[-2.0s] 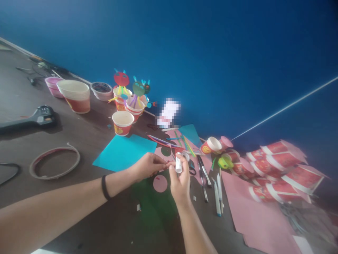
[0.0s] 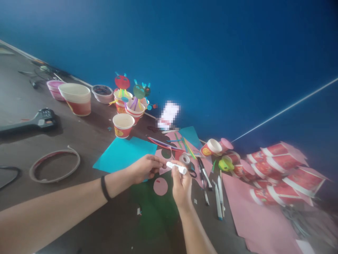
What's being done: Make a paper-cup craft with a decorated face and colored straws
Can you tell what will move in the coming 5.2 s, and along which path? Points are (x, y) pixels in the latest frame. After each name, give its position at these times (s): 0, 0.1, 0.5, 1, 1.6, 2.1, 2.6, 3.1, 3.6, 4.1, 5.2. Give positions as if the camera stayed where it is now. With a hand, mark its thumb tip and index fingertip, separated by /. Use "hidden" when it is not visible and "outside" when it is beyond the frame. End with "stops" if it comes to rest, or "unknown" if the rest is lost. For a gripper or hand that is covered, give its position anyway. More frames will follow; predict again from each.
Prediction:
white glue stick: (176, 167) (176, 167) (175, 168) (174, 168) (178, 167) (177, 167) (176, 167) (164, 179) (160, 176) (159, 172) (179, 155)
small red paper cutout: (165, 165) (164, 165) (163, 165) (162, 165) (164, 163) (165, 163) (164, 162) (158, 147) (157, 143) (158, 140) (180, 158)
left hand: (164, 166)/(167, 166) (164, 166)/(167, 166) (163, 165)/(166, 165) (163, 162)/(166, 163) (166, 159)/(166, 165) (165, 159)/(165, 165) (164, 156)/(166, 162) (157, 149)/(160, 145) (158, 158)/(159, 142) (161, 158)/(159, 139) (172, 171)/(180, 159)
right hand: (175, 168)/(172, 163) (175, 168)/(171, 163) (175, 168)/(171, 164) (175, 169)/(169, 166) (179, 166)/(173, 165) (177, 167)/(172, 163) (176, 167)/(172, 164) (161, 182)/(159, 173) (159, 180)/(156, 170) (159, 177)/(159, 168) (182, 163)/(180, 161)

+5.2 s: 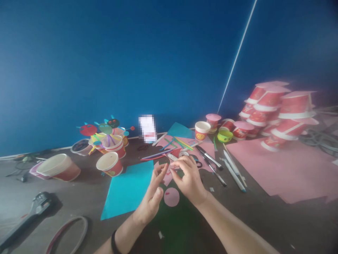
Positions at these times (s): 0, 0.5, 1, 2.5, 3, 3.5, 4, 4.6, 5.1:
small red paper cutout: (168, 165) (170, 167) (172, 169) (170, 178) (177, 190) (174, 193) stops
left hand: (161, 186)/(169, 166) (163, 188)/(172, 168) (168, 182)/(168, 166) (162, 177)/(161, 167) (182, 243)/(186, 223) (183, 238)/(181, 207) (186, 242)/(183, 207) stops
right hand: (175, 168)/(171, 167) (174, 168)/(171, 168) (176, 168)/(174, 169) (172, 180)/(173, 183) (179, 187)/(180, 192) (179, 191)/(180, 196) stops

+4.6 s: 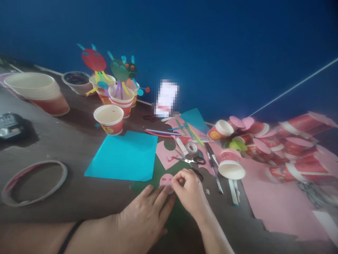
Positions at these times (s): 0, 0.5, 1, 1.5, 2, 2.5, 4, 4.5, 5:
red paper cup with pink paper base: (231, 164) (231, 164) (231, 164) (231, 164) (231, 164) (231, 164) (231, 164) (231, 164) (275, 184)
left hand: (170, 229)/(175, 199) (170, 229)/(174, 198) (171, 229)/(174, 199) (172, 228)/(174, 199) (171, 223)/(174, 193) (171, 222)/(174, 189) (171, 233)/(171, 198) (168, 229)/(172, 198) (160, 202)/(152, 215)
right hand: (177, 180)/(176, 186) (176, 180)/(176, 186) (176, 179)/(176, 185) (176, 179)/(176, 184) (176, 178)/(176, 185) (176, 179)/(177, 185) (180, 184)/(168, 181) (183, 182)/(171, 178) (240, 170)/(237, 162)

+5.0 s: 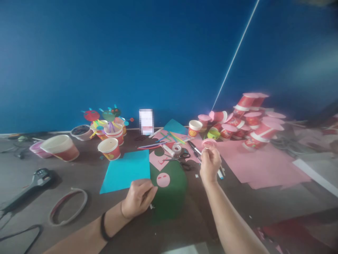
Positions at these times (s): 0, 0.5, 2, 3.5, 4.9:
silver and black pen: (198, 157) (198, 157) hidden (174, 172) (169, 169)
left hand: (155, 189)/(151, 199) (161, 192)/(155, 202) (156, 184)/(152, 190) (170, 211)/(173, 195) (168, 216)/(172, 189)

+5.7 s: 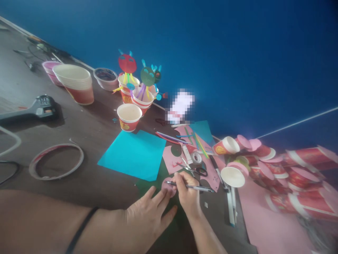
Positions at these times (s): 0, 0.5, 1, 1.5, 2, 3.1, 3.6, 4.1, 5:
silver and black pen: (190, 187) (191, 187) (191, 187) (192, 187) (194, 187) (196, 186) stops
left hand: (162, 234)/(176, 207) (161, 234)/(176, 207) (161, 235)/(176, 206) (158, 235)/(175, 207) (160, 230)/(175, 205) (163, 219)/(176, 203) (164, 218)/(176, 203) (163, 218)/(176, 203) (164, 215)/(177, 201)
right hand: (176, 174)/(174, 183) (177, 174)/(174, 182) (178, 173)/(175, 182) (179, 173)/(175, 183) (181, 172)/(177, 183) (185, 172)/(181, 183) (184, 172)/(183, 186) stops

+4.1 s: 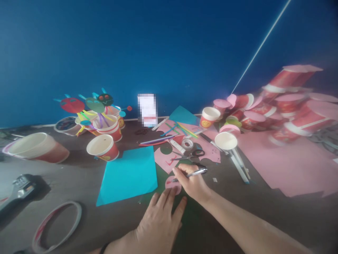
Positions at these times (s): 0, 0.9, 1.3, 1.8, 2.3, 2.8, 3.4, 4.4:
right hand: (175, 168)/(180, 180) (177, 167)/(182, 179) (177, 167)/(183, 179) (178, 166)/(183, 178) (179, 166)/(185, 178) (180, 165)/(186, 177) (180, 166)/(187, 177) (182, 165)/(190, 177)

